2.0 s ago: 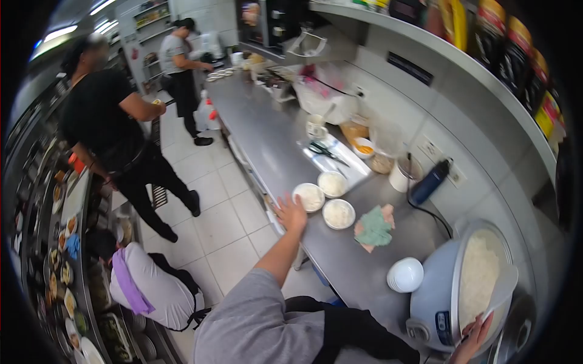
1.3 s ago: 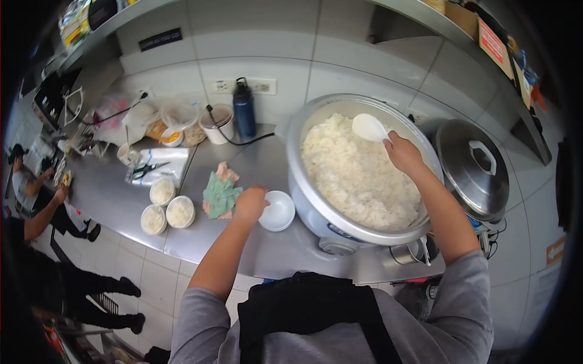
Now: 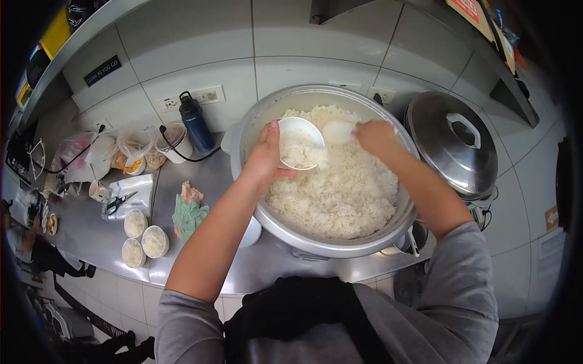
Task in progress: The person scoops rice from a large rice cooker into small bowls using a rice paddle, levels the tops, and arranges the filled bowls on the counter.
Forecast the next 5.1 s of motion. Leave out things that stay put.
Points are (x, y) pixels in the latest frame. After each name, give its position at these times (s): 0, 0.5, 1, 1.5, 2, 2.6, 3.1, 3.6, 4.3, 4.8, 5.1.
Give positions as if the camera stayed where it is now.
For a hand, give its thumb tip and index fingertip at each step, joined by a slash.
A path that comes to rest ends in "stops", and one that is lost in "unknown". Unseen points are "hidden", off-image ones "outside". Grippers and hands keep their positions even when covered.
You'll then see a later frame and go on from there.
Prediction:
white plastic rice paddle: (342, 133) (342, 183) (339, 121) (301, 120) (326, 101) (328, 182) (346, 169) (301, 125) (314, 111) (336, 109) (304, 122)
small white bowl: (299, 144) (290, 134) (294, 141) (294, 138) (293, 135) (285, 130) (283, 130) (286, 135) (291, 133) (289, 129) (285, 135)
left hand: (275, 122)/(282, 127) (266, 114)/(276, 111) (272, 120)/(281, 119) (265, 122)/(283, 124) (265, 120)/(280, 118) (252, 116)/(270, 115) (253, 114)/(266, 113) (257, 118)/(271, 118) (258, 116)/(275, 112) (252, 122)/(275, 118) (249, 129)/(267, 124)
right hand: (356, 127)/(364, 127) (349, 189)/(361, 188) (363, 134)/(362, 128) (349, 140)/(342, 119) (357, 126)/(359, 118) (341, 185)/(353, 189) (357, 170)/(379, 187) (350, 154)/(327, 123) (365, 133)/(344, 108) (356, 138)/(345, 119) (335, 161)/(331, 139)

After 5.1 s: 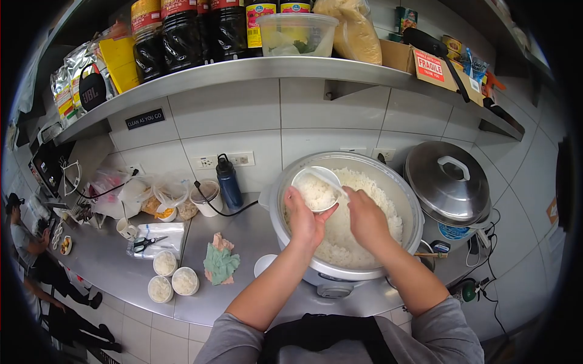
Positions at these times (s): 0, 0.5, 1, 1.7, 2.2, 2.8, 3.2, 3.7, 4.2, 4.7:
white plastic rice paddle: (328, 180) (329, 186) (368, 199) (366, 204) (327, 172) (270, 247) (288, 238) (361, 207) (356, 183) (336, 209)
small white bowl: (316, 189) (313, 191) (310, 191) (311, 190) (302, 201) (249, 257) (207, 311) (206, 293) (212, 287) (212, 287)
small white bowl: (265, 267) (265, 267) (265, 267) (265, 267) (265, 267) (265, 267) (265, 267) (265, 267) (275, 260) (291, 253)
left hand: (291, 185)/(300, 183) (285, 192)/(289, 183) (282, 189)/(289, 182) (285, 188)/(291, 180) (270, 198)/(281, 188) (221, 260)/(225, 240) (187, 313)/(193, 307) (193, 294)/(186, 293) (263, 263)/(268, 262) (260, 261)/(262, 253)
right hand: (351, 206)/(347, 191) (352, 204)/(348, 191) (378, 199)/(382, 201) (375, 206)/(388, 221) (369, 196)/(348, 173) (314, 253)/(300, 238) (309, 259)/(303, 249) (374, 230)/(368, 224) (368, 185)/(372, 183) (352, 206)/(354, 205)

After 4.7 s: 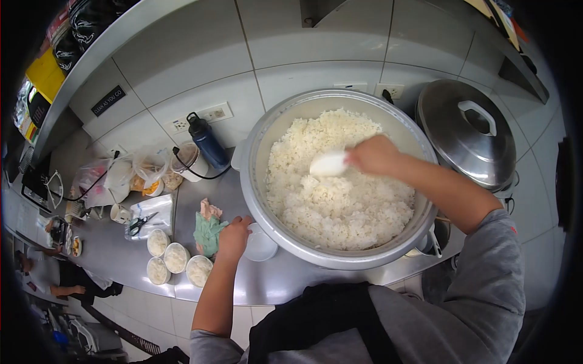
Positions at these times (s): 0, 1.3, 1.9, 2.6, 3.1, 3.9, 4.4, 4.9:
white plastic rice paddle: (330, 164) (335, 132) (373, 196) (326, 128) (323, 145) (348, 192) (355, 132) (331, 98)
small white bowl: (260, 241) (316, 162) (304, 150) (314, 156) (311, 157) (297, 145) (301, 151) (309, 152)
left hand: (247, 231)/(248, 221) (288, 135)/(299, 140) (269, 132)/(290, 129) (280, 139)/(297, 144) (280, 138)/(292, 137) (262, 131)/(276, 125) (272, 133)/(287, 127) (273, 135)/(293, 126)
right hand: (349, 161)/(354, 158) (364, 137)/(372, 133) (392, 197)/(406, 197) (367, 143)/(358, 130) (358, 162)/(357, 150) (356, 197)/(368, 204) (378, 138)/(385, 146) (381, 121)/(358, 96)

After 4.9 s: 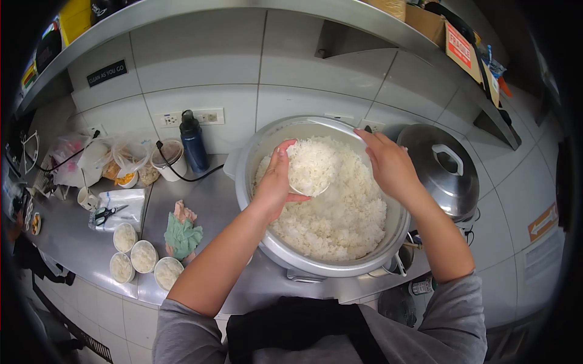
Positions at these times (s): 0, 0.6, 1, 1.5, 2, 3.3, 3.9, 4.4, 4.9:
white plastic rice paddle: (337, 126) (347, 149) (324, 128) (324, 169) (383, 171) (353, 189) (387, 179) (393, 196) (375, 199)
small white bowl: (309, 169) (309, 164) (309, 168) (316, 178) (304, 175) (309, 198) (312, 199) (302, 203) (252, 241)
left hand: (281, 148)/(296, 144) (280, 148)/(292, 139) (278, 148)/(293, 141) (284, 160)/(303, 154) (275, 155)/(294, 147) (284, 192)/(291, 168) (285, 200)/(295, 174) (266, 204)/(281, 184) (195, 253)/(221, 228)
right hand: (375, 153)/(360, 129) (369, 168)/(358, 151) (369, 163)/(350, 137) (372, 185)/(347, 168) (427, 180)/(401, 164) (378, 221)/(372, 198) (414, 205)/(406, 184) (421, 216)/(411, 203) (398, 227)/(396, 205)

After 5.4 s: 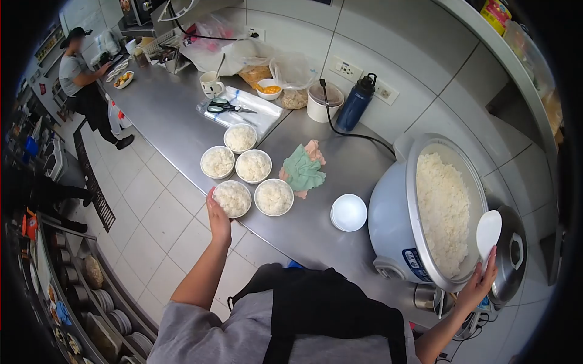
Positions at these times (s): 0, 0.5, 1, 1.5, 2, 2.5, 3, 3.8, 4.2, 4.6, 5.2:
white plastic rice paddle: (488, 236) (484, 250) (474, 228) (464, 182) (438, 206) (440, 232) (472, 177) (446, 251) (465, 185) (484, 181) (440, 237)
small white bowl: (231, 199) (243, 187) stops
small white bowl: (349, 212) (349, 212) (349, 212) (353, 213) (348, 151) (464, 184) (449, 191) (456, 184) (455, 189) (453, 185) (457, 177)
left hand: (210, 197)/(215, 188) (256, 193)/(245, 172) (354, 209)/(363, 202) (350, 199)/(354, 192) (343, 160)/(344, 155) (462, 156)/(455, 157) (448, 169)/(439, 177) (456, 163)/(450, 163) (451, 160)/(440, 172) (448, 157)/(439, 169) (453, 152)/(446, 153)
right hand: (482, 266)/(494, 248) (477, 281)/(490, 262) (476, 255)/(482, 238) (467, 194)/(468, 196) (446, 219)/(446, 221) (445, 239)/(442, 244) (482, 198)/(482, 195) (450, 247)/(446, 255) (470, 208)/(470, 204) (483, 205)/(486, 189) (446, 241)/(447, 257)

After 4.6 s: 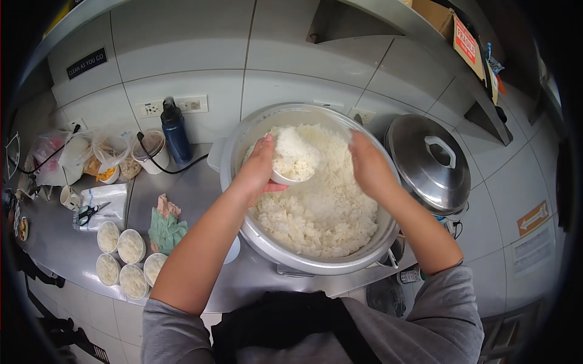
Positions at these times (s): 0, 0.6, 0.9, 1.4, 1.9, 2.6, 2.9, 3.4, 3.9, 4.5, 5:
white plastic rice paddle: (335, 126) (324, 213) (332, 134) (301, 160) (336, 142) (373, 203) (371, 216) (361, 178) (370, 165) (334, 155) (341, 152)
small white bowl: (292, 159) (286, 153) (292, 158) (289, 157) (280, 153) (282, 145) (283, 148) (290, 168) (294, 172) (297, 176) (296, 177)
left hand: (267, 135)/(275, 148) (264, 128)/(267, 129) (272, 133)/(274, 132) (267, 134)/(274, 136) (258, 134)/(279, 139) (253, 126)/(274, 132) (256, 126)/(277, 133) (267, 149)/(272, 140) (262, 153)/(270, 139) (269, 155)/(278, 142) (265, 153)/(279, 142)
right hand: (350, 153)/(344, 132) (332, 215)/(348, 225) (353, 163)/(348, 150) (350, 177)/(320, 156) (360, 170)/(352, 150) (392, 244)/(395, 210) (380, 255)/(389, 228) (377, 212)/(376, 188) (404, 186)/(385, 168) (361, 189)/(349, 160) (363, 179)/(344, 161)

